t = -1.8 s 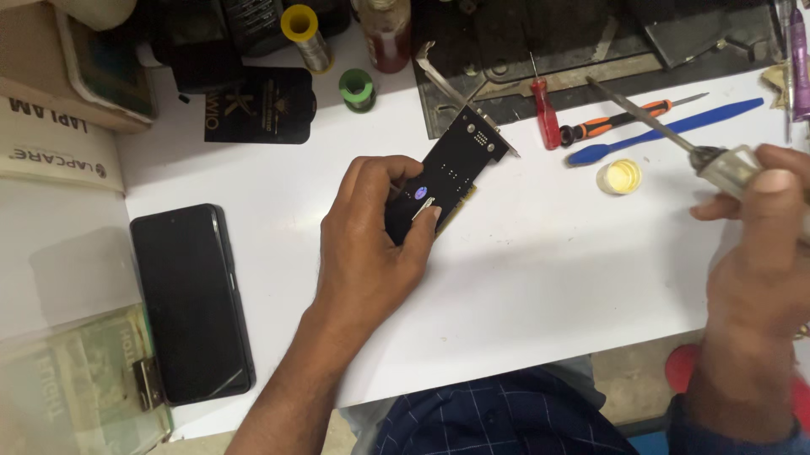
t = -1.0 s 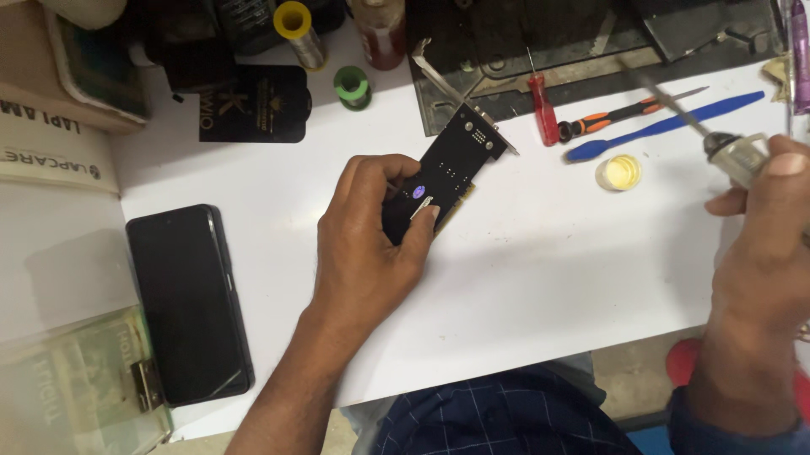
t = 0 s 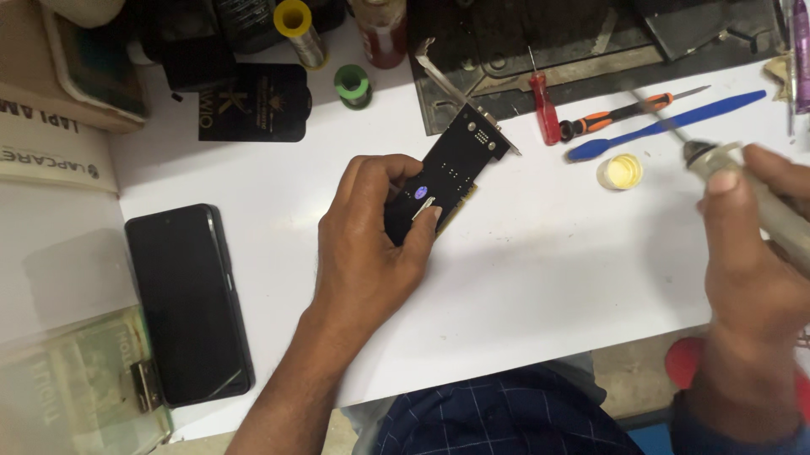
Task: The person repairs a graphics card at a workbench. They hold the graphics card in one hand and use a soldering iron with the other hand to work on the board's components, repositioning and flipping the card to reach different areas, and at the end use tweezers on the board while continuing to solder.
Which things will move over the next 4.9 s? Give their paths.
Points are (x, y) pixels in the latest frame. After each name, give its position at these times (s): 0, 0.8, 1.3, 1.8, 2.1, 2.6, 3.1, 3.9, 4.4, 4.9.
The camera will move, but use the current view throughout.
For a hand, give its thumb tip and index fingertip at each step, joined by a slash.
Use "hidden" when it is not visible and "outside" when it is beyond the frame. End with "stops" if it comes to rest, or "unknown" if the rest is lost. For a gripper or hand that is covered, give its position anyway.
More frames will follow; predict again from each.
black graphics card with metal bracket: (448, 169) (450, 170) (450, 170) (451, 159) (462, 155) (460, 157) (469, 158) (450, 177) (438, 186) (435, 198)
soldering iron: (697, 153) (714, 152) (729, 153) (730, 209) (728, 217) (743, 211) (758, 203) (748, 204) (729, 239) (722, 276)
left hand: (430, 212)/(414, 172) (434, 212)/(416, 169) (432, 213)/(413, 171) (463, 229)/(409, 148) (473, 228)/(425, 135) (467, 225)/(418, 138) (472, 229)/(407, 144) (388, 193)/(456, 167) (363, 196)/(448, 178) (353, 209)/(446, 202)
right hand: (724, 187)/(752, 165) (735, 200)/(763, 176) (766, 206)/(773, 188) (784, 241)/(760, 228) (805, 225)/(745, 234) outside/(755, 240) outside/(763, 236) outside/(752, 239) (772, 277)/(759, 305) (720, 302)/(713, 307)

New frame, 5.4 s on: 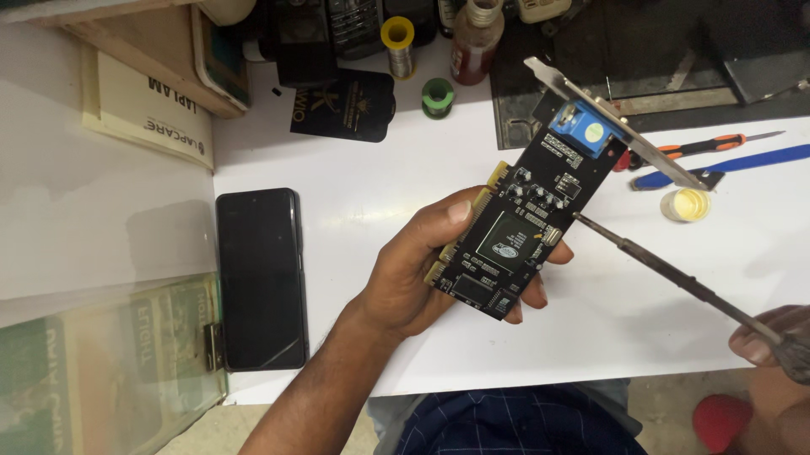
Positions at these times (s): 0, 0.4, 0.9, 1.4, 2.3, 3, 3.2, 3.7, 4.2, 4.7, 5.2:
black graphics card with metal bracket: (532, 205) (532, 204) (531, 205) (531, 205) (534, 203) (532, 207) (533, 210) (532, 216) (550, 216) (540, 201) (531, 187)
soldering iron: (790, 349) (787, 348) (785, 348) (794, 344) (795, 325) (791, 321) (789, 316) (790, 316) (789, 305) (794, 300) (795, 301)
left hand: (459, 203)/(540, 208) (458, 202)/(539, 210) (460, 202)/(540, 213) (461, 206)/(540, 211) (467, 215)/(543, 207) (460, 207)/(541, 216) (462, 209)/(538, 215) (459, 213)/(538, 222) (498, 271)/(544, 201) (527, 288)/(520, 203) (505, 259)/(509, 189)
right hand: (744, 339)/(754, 355) (749, 333)/(754, 350) (743, 333)/(753, 347) (758, 341)/(766, 353) (772, 331)/(769, 350) (758, 330)/(762, 345) (761, 333)/(763, 343) (772, 334)/(761, 349) (791, 341)/(770, 354) (788, 338)/(768, 354) (779, 344)/(770, 358)

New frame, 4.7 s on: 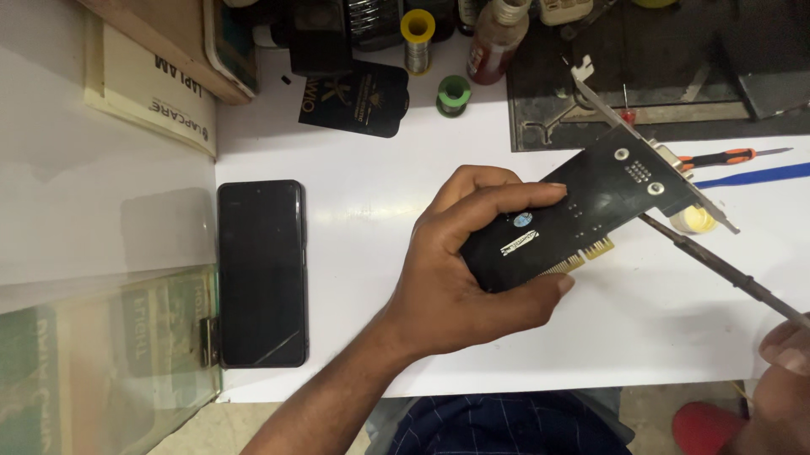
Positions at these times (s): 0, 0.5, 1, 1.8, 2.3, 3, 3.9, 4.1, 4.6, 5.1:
black graphics card with metal bracket: (576, 206) (567, 191) (566, 207) (571, 220) (566, 218) (590, 219) (581, 222) (571, 214) (565, 208) (562, 206)
soldering iron: (792, 315) (793, 316) (801, 343) (794, 364) (774, 360) (806, 364) (788, 361) (788, 363) (764, 362) (741, 356)
left hand: (557, 296)/(555, 207) (537, 264)/(542, 192) (496, 206)/(562, 194) (496, 207)/(570, 209) (488, 200)/(566, 203) (509, 237)/(576, 212) (517, 233)/(575, 211) (518, 231)/(560, 192) (518, 272)/(551, 180) (515, 280)/(546, 177)
right hand: (785, 351)/(764, 366) (777, 357)/(766, 371) (779, 344)/(775, 356) (766, 335)/(766, 360) (769, 341)/(766, 341) (762, 347)/(772, 370) (795, 385)/(805, 349) (795, 358)/(796, 334) (794, 398)/(790, 351) (778, 392)/(777, 347)

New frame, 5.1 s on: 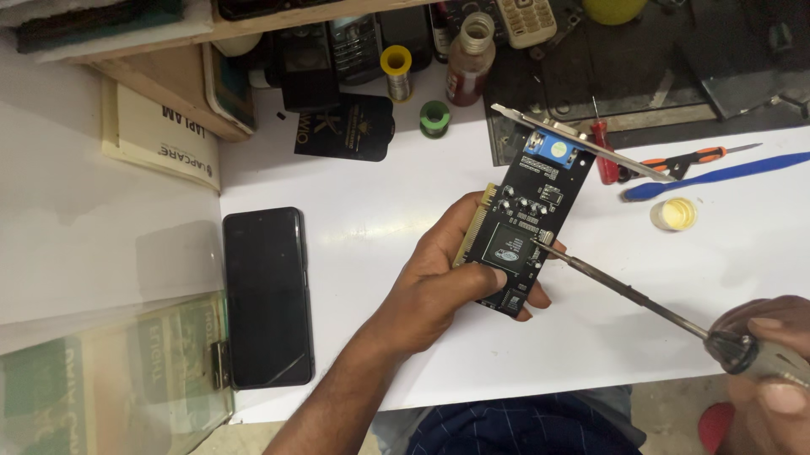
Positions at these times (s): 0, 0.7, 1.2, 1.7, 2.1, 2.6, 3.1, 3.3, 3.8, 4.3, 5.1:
black graphics card with metal bracket: (528, 215) (527, 215) (503, 204) (502, 201) (511, 204) (526, 211) (489, 208) (453, 196) (453, 217) (461, 220) (491, 208)
soldering iron: (728, 346) (719, 348) (768, 346) (756, 330) (773, 332) (781, 326) (790, 330) (764, 341) (655, 350) (651, 340) (683, 326)
left hand: (489, 285)/(515, 190) (496, 284)/(517, 193) (502, 242)/(507, 193) (486, 225)/(498, 183) (498, 254)/(496, 189) (505, 270)/(510, 198) (477, 254)/(483, 202) (422, 201)/(465, 227) (421, 202)/(495, 255) (425, 204)/(524, 236) (454, 206)/(513, 183)
right hand: (765, 379)/(761, 335) (753, 382)/(755, 332) (757, 339)/(755, 343) (763, 330)/(749, 338) (783, 353)/(757, 355) (766, 353)/(758, 361) (765, 343)/(766, 366) (752, 351)/(749, 361) (678, 365)/(672, 317) (648, 350)/(650, 349) (758, 343)/(697, 324)

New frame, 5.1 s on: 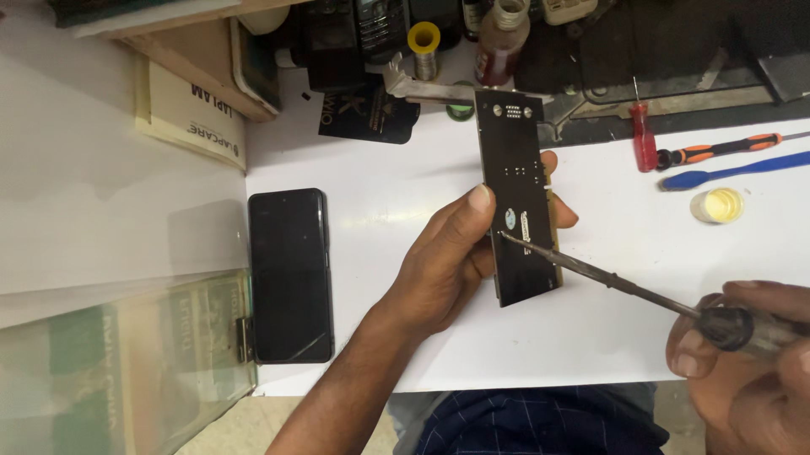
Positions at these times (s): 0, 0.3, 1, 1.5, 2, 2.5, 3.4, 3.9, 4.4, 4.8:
soldering iron: (720, 324) (739, 327) (770, 325) (793, 306) (784, 305) (781, 302) (767, 282) (785, 280) (781, 278) (777, 279)
left hand: (481, 188)/(544, 166) (497, 203)/(543, 154) (520, 228)/(535, 158) (536, 243)/(537, 157) (540, 250)/(538, 159) (541, 252)/(536, 149) (558, 248)/(531, 142) (568, 257)/(537, 145) (564, 263)/(530, 153) (561, 261)/(527, 153)
right hand: (805, 346)/(736, 322) outside/(745, 321) (803, 326)/(745, 321) (777, 301)/(767, 302) outside/(757, 299) outside/(746, 305) outside/(760, 308) outside/(756, 281) outside/(752, 299) outside/(759, 323)

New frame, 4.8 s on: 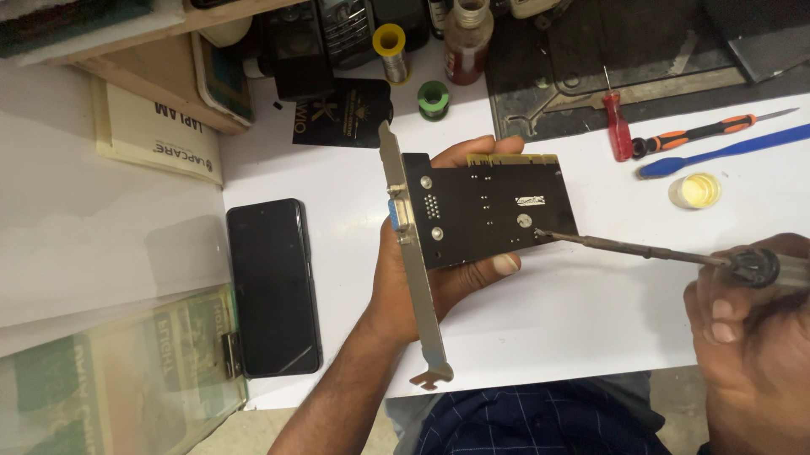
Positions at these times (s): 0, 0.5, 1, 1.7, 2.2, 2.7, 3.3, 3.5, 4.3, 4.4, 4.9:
black graphics card with metal bracket: (486, 207) (486, 207) (486, 207) (483, 206) (480, 204) (476, 200) (476, 192) (482, 196) (488, 202) (489, 202) (483, 198)
soldering iron: (751, 265) (749, 272) (750, 277) (741, 278) (739, 271) (747, 279) (748, 302) (754, 304) (765, 313) (765, 314) (735, 287)
left hand: (524, 265)/(487, 156) (523, 261)/(488, 159) (523, 261)/(488, 159) (521, 260)/(486, 158) (519, 259)/(482, 158) (510, 255)/(478, 150) (505, 247)/(481, 155) (508, 255)/(488, 156) (507, 260)/(498, 165) (507, 260)/(498, 168) (519, 259)/(493, 151)
right hand: outside/(735, 310) outside/(732, 293) outside/(739, 289) outside/(727, 288) outside/(725, 326) outside/(737, 281) (804, 293)/(748, 277) (786, 307)/(754, 272) (739, 325)/(771, 279) (739, 329)/(765, 276) (794, 266)/(737, 287)

